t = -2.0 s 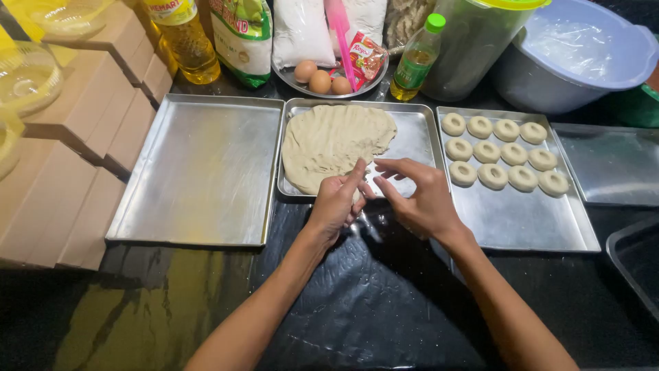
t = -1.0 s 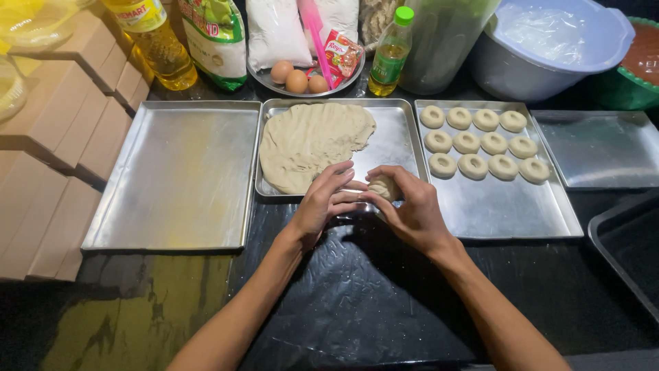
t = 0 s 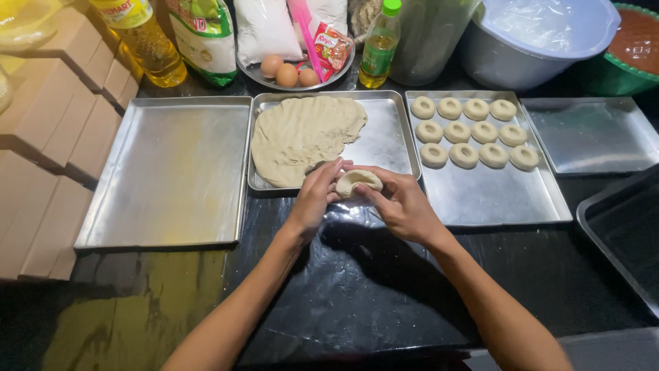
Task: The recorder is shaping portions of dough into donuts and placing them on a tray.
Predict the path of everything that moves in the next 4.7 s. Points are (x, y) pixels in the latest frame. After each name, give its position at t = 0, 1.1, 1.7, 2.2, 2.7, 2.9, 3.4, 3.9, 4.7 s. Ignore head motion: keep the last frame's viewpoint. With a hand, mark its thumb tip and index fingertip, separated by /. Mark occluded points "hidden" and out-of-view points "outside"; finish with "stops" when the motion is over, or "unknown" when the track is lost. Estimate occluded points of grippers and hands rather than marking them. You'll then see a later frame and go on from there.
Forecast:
small portion of dough: (358, 182) (369, 194) (375, 185) (364, 193) (383, 196) (380, 196) (351, 210) (345, 203) (337, 192)
left hand: (335, 161)/(353, 164) (343, 164)/(364, 194) (331, 157)/(354, 176) (329, 156)/(359, 177) (335, 159)/(363, 175) (336, 157)/(367, 176) (313, 156)/(366, 169) (348, 170)/(398, 180) (363, 178)/(366, 180)
right hand: (357, 189)/(345, 168) (350, 194)/(351, 183) (385, 159)/(350, 178) (352, 182)/(334, 181) (379, 164)/(394, 208) (375, 168)/(387, 206) (335, 210)/(321, 169) (351, 189)/(354, 143) (370, 178)/(365, 161)

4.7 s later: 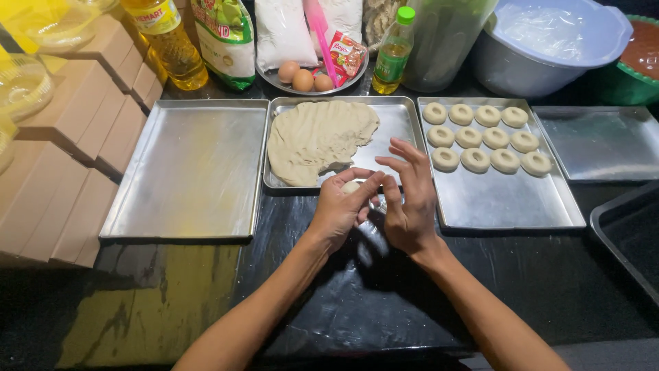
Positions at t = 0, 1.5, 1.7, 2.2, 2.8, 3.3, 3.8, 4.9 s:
small portion of dough: (353, 191) hidden (351, 228) (339, 217) hidden hidden (351, 210) hidden
left hand: (379, 177)/(381, 179) (323, 150)/(370, 155) (340, 162)/(396, 173) (305, 149)/(357, 139) (350, 164)/(398, 164) (331, 174)/(404, 177) (313, 155)/(359, 136) (326, 158)/(384, 166)
right hand: (387, 176)/(382, 159) (339, 203)/(339, 176) (327, 226)/(334, 169) (327, 228)/(337, 162) (366, 183)/(375, 135) (326, 238)/(340, 165) (340, 216)/(357, 152) (325, 251)/(336, 172)

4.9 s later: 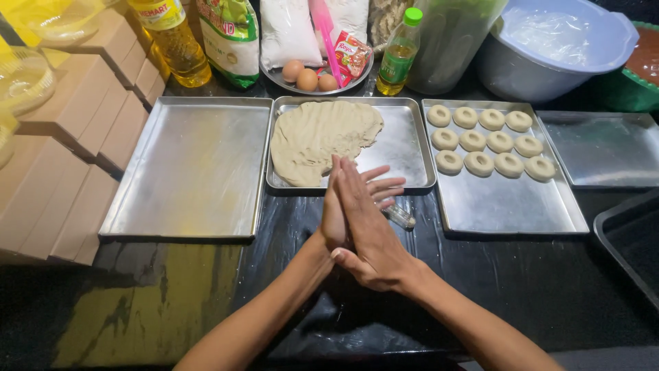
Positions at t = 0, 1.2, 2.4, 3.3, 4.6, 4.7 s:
small portion of dough: hidden (398, 201) (374, 192) (380, 193) (381, 205) (380, 205)
left hand: (332, 158)/(388, 167) (399, 199)/(414, 187) (386, 202)/(371, 153) (385, 203)/(372, 156) (391, 220)/(374, 158) (388, 219)/(374, 157)
right hand: (329, 251)/(342, 172) (419, 172)/(425, 127) (372, 215)/(366, 170) (365, 210)/(374, 178) (363, 224)/(360, 195) (363, 220)/(361, 194)

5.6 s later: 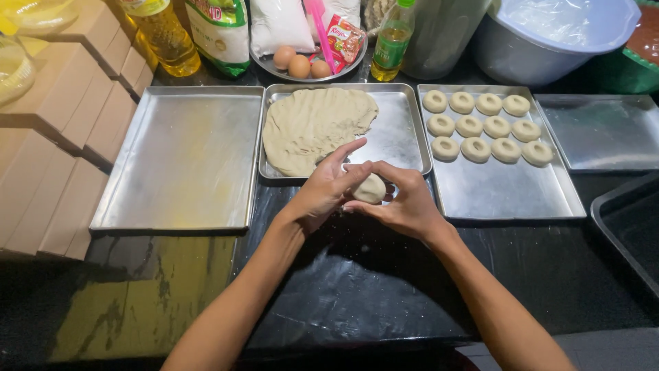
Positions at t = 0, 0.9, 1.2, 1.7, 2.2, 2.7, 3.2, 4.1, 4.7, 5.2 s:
small portion of dough: (369, 189) (365, 177) (366, 178) (368, 178) (366, 180) (372, 177) (366, 174) (372, 175) (373, 182) (373, 183)
left hand: (365, 166)/(365, 142) (359, 160)/(363, 142) (361, 163)/(362, 141) (361, 163)/(361, 140) (358, 159)/(365, 149) (366, 167)/(373, 159) (373, 173)/(381, 171) (368, 181)/(381, 173) (373, 188)/(381, 191) (380, 203)/(383, 197)
right hand: (347, 208)/(352, 172) (375, 168)/(357, 151) (375, 170)/(359, 153) (363, 191)/(356, 150) (366, 184)/(357, 156) (363, 188)/(353, 153) (390, 161)/(381, 136) (375, 173)/(367, 154) (365, 182)/(359, 159) (370, 175)/(364, 164)

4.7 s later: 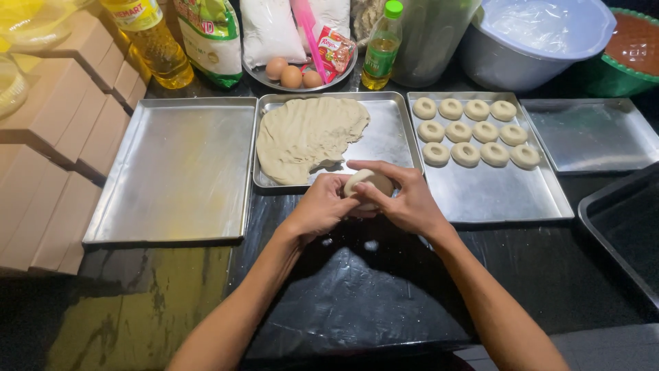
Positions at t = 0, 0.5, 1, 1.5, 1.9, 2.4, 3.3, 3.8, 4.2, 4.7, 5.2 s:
small portion of dough: (367, 188) (366, 188) (359, 179) (358, 175) (360, 179) (363, 177) (361, 180) (359, 180) (358, 182) (352, 191) (343, 179)
left hand: (367, 193)/(374, 196) (374, 208)/(377, 201) (366, 190)/(370, 182) (362, 189)/(365, 166) (357, 193)/(367, 180) (364, 195)/(373, 181) (356, 173)/(369, 167) (349, 168)/(343, 153) (337, 158)/(356, 171) (354, 161)/(371, 182) (365, 176)/(376, 177)
right hand: (358, 187)/(352, 165) (363, 181)/(357, 170) (368, 184)/(362, 154) (370, 175)/(363, 161) (363, 187)/(359, 156) (377, 183)/(361, 162) (363, 183)/(359, 156) (357, 188)/(355, 165) (360, 188)/(356, 166) (362, 187)/(364, 169) (381, 168)/(377, 156)

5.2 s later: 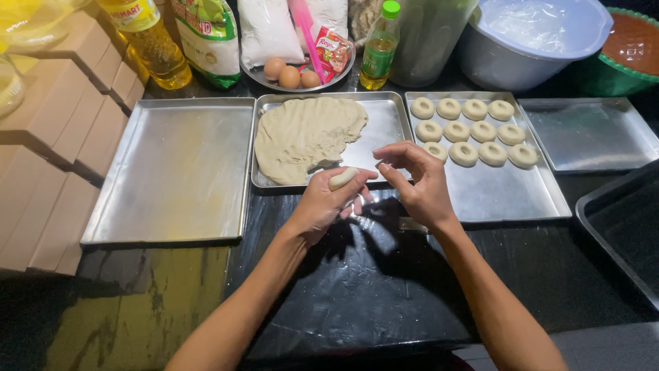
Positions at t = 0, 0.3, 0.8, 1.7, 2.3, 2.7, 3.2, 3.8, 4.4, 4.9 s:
left hand: (365, 176)/(375, 178) (333, 147)/(346, 191) (352, 167)/(361, 188) (347, 164)/(348, 195) (339, 165)/(370, 188) (345, 156)/(367, 163) (301, 146)/(356, 155) (303, 148)/(363, 148) (331, 157)/(395, 175) (312, 163)/(376, 159)
right hand: (380, 169)/(377, 157) (373, 176)/(369, 164) (373, 175)/(369, 165) (370, 175)/(366, 169) (353, 188)/(353, 163) (397, 154)/(390, 170) (324, 215)/(314, 174) (330, 185)/(331, 139) (351, 176)/(362, 126) (304, 237)/(316, 163)

